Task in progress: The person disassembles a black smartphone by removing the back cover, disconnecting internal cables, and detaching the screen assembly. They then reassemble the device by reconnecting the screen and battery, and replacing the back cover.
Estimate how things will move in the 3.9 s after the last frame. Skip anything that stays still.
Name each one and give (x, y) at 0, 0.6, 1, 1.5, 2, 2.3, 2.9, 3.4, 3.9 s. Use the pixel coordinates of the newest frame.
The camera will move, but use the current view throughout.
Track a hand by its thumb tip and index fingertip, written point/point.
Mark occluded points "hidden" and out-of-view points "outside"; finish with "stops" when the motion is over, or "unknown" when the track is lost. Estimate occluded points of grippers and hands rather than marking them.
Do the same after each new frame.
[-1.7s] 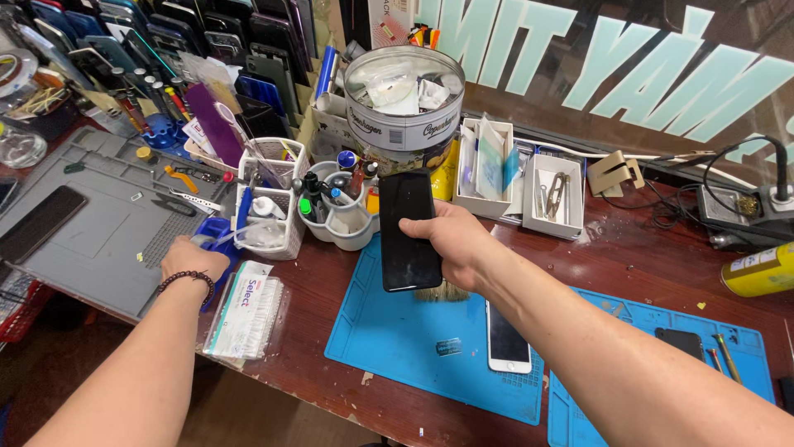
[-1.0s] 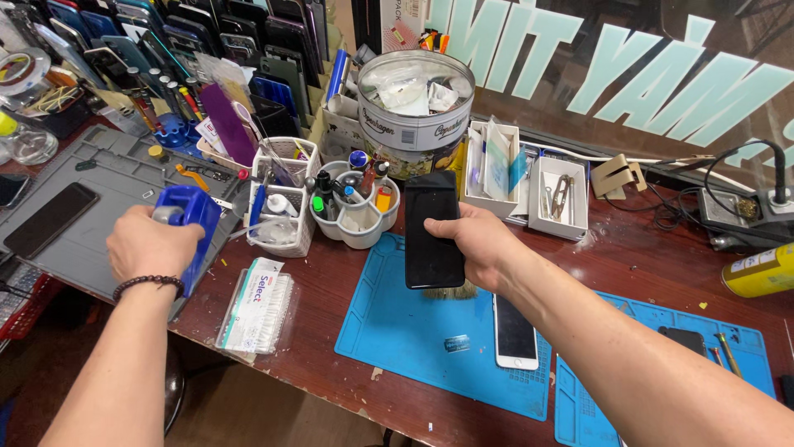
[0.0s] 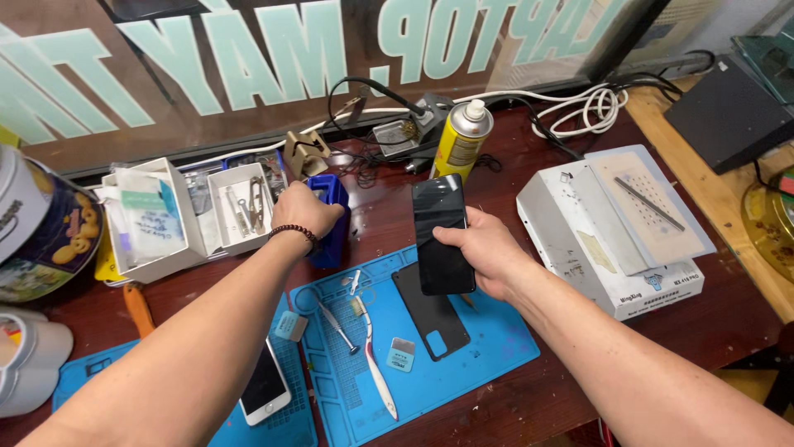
black smartphone: (443, 235) (281, 231) outside outside outside outside (35, 338) (424, 234) (359, 251)
silver scalpel: outside outside outside outside outside outside outside (371, 241) hidden
left hand: (338, 211)/(307, 203) (245, 200)/(241, 212) outside outside outside outside outside (371, 253)/(363, 247) (348, 237)/(357, 230)
right hand: (438, 230)/(430, 221) (279, 213)/(269, 210) outside outside outside outside (24, 315)/(28, 314) (424, 217)/(414, 216) (370, 217)/(356, 223)

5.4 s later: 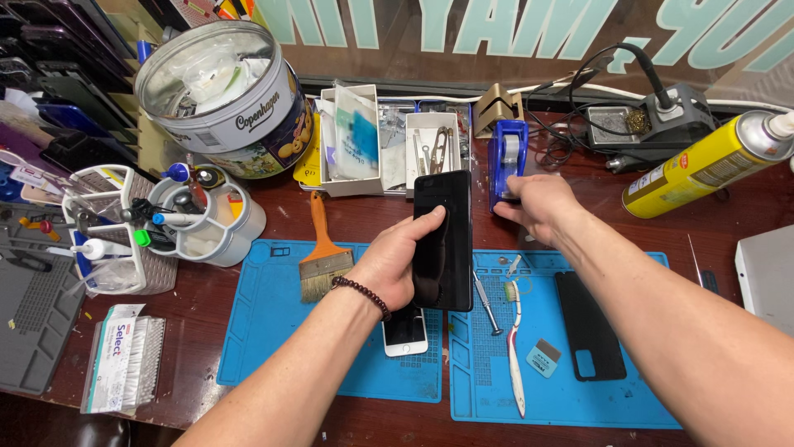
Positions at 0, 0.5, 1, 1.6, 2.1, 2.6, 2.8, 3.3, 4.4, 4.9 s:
black smartphone: (443, 241) (447, 246) (452, 241) (445, 233) (435, 229) (456, 242) (525, 249) (631, 303) (600, 287) (600, 224)
silver scalpel: (528, 236) (573, 243) stops
left hand: (439, 210)/(450, 220) (443, 213)/(456, 225) (446, 209)/(463, 220) (440, 198)/(464, 207) (425, 196)/(448, 214) (441, 251)/(465, 201) (479, 264)/(496, 232) (576, 301)/(594, 273) (558, 289)/(575, 240) (558, 257)/(577, 260)
right hand: (505, 181)/(500, 185) (505, 191)/(506, 193) (510, 194)/(509, 195) (510, 207)/(507, 207) (502, 203)/(501, 202) (545, 188)/(541, 187) (717, 166)/(689, 163) (671, 265)/(642, 259) (594, 267)/(585, 243) (671, 179)/(616, 171)

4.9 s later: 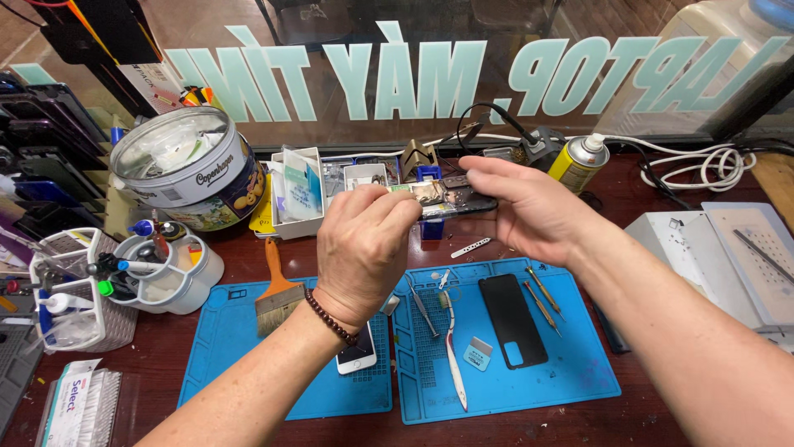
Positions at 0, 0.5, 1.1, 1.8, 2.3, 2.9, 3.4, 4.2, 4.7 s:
black smartphone: (440, 199) (373, 231) (371, 217) (367, 223) (373, 223) (398, 227) (419, 241) (433, 247) (554, 244)
left hand: (407, 215)/(413, 212) (363, 223)/(371, 213) (356, 212)/(365, 206) (351, 193)/(374, 205) (357, 192)/(381, 204) (383, 193)/(399, 206) (407, 207)/(418, 213) (437, 219)/(430, 219) (567, 265)/(532, 194)
right hand: (483, 169)/(459, 172) (451, 200)/(447, 210) (424, 204)/(423, 211) (430, 220)/(427, 220) (440, 231)/(439, 236) (416, 198)/(405, 195) (432, 214)/(426, 210) (457, 229)/(452, 251) (563, 228)/(555, 218)

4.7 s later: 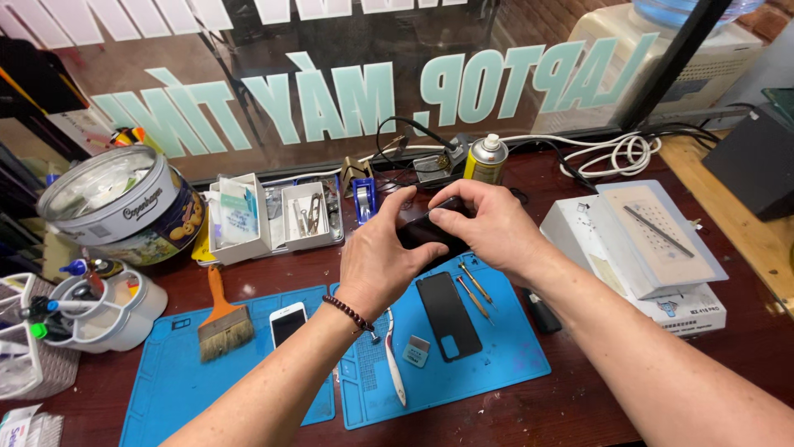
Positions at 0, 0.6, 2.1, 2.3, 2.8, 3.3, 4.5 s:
black smartphone: (432, 235) (482, 218) (642, 212) (664, 215) (705, 217) (683, 221) (681, 219)
flat metal pry tool: (658, 231) (658, 231) hidden (657, 191) (741, 155) (726, 173) (729, 171)
left hand: (442, 252)/(409, 192) (444, 178)/(451, 199) (602, 181)/(601, 192) (624, 184)/(620, 195) (666, 188)/(659, 194) (648, 197)/(641, 201) (653, 198)/(646, 198)
right hand: (435, 219)/(433, 212) (511, 212)/(510, 205) (674, 231)/(661, 215) (678, 208)/(660, 205) (742, 155)/(738, 151) (721, 176)/(722, 173) (724, 175)/(725, 172)

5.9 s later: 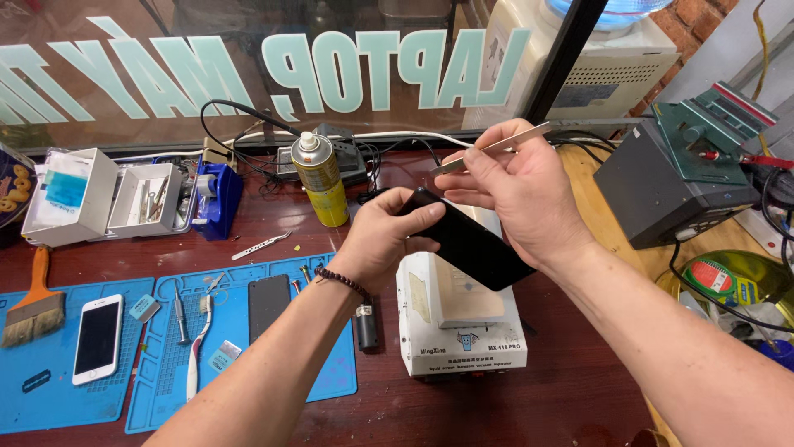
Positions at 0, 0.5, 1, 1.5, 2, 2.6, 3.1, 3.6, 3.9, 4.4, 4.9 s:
black smartphone: (465, 241) (459, 225) (464, 227) (458, 221) (477, 216) (444, 214) (427, 220) (432, 234) (460, 238) (441, 237) (443, 237)
flat metal pry tool: (491, 149) (517, 152) (528, 159) (497, 174) (568, 139) (560, 137) (509, 155) (515, 181) (552, 188) (568, 225) (563, 231)
left hand: (435, 206)/(432, 207) (460, 200)/(445, 198) (469, 201)/(454, 200) (463, 174)/(461, 185) (478, 179)/(480, 178) (478, 194)/(452, 185) (461, 196)/(430, 197) (471, 212)/(438, 209) (494, 234)/(466, 212) (492, 264)/(482, 243) (493, 264)/(483, 243)
right hand: (473, 154)/(477, 148) (500, 149)/(508, 144) (506, 155)/(515, 153) (468, 169)/(479, 164) (542, 147)/(549, 141) (543, 140)/(554, 134) (480, 157)/(488, 155) (484, 180)/(490, 181) (524, 192)/(528, 189) (551, 220)/(552, 220) (545, 225)/(547, 226)

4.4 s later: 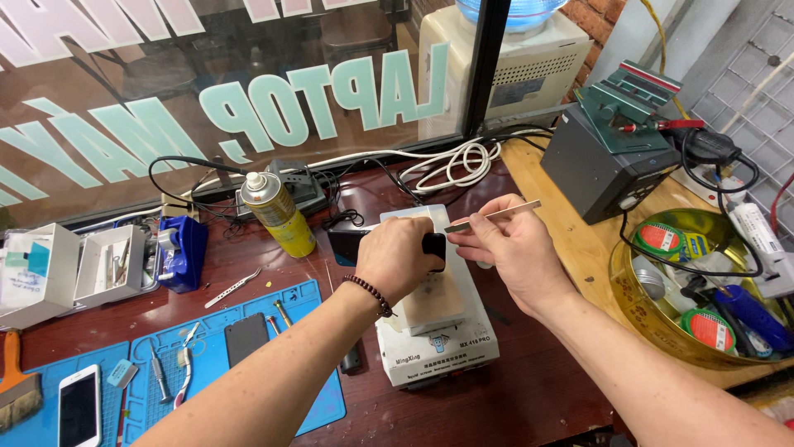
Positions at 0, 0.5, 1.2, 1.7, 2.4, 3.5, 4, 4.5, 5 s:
black smartphone: (387, 250) (389, 249) (391, 247) (410, 243) (381, 249) (406, 242) (392, 228) (406, 254) (416, 257)
flat metal pry tool: (494, 217) (490, 224) (487, 237) (485, 212) (439, 200) (482, 212) (474, 218) (443, 213) (457, 208)
left hand: (438, 265)/(427, 248) (439, 266)/(427, 247) (448, 239)/(433, 234) (428, 237)/(416, 230) (385, 214)/(381, 217) (431, 239)/(412, 229) (449, 260)/(437, 242) (386, 292)/(381, 235) (422, 291)/(397, 246)
right hand: (477, 216)/(480, 215) (473, 221)/(477, 221) (461, 237)/(470, 241) (467, 208)/(470, 211) (412, 197)/(418, 199) (453, 215)/(457, 218) (448, 228)/(437, 233) (427, 224)/(416, 229) (462, 217)/(450, 220)

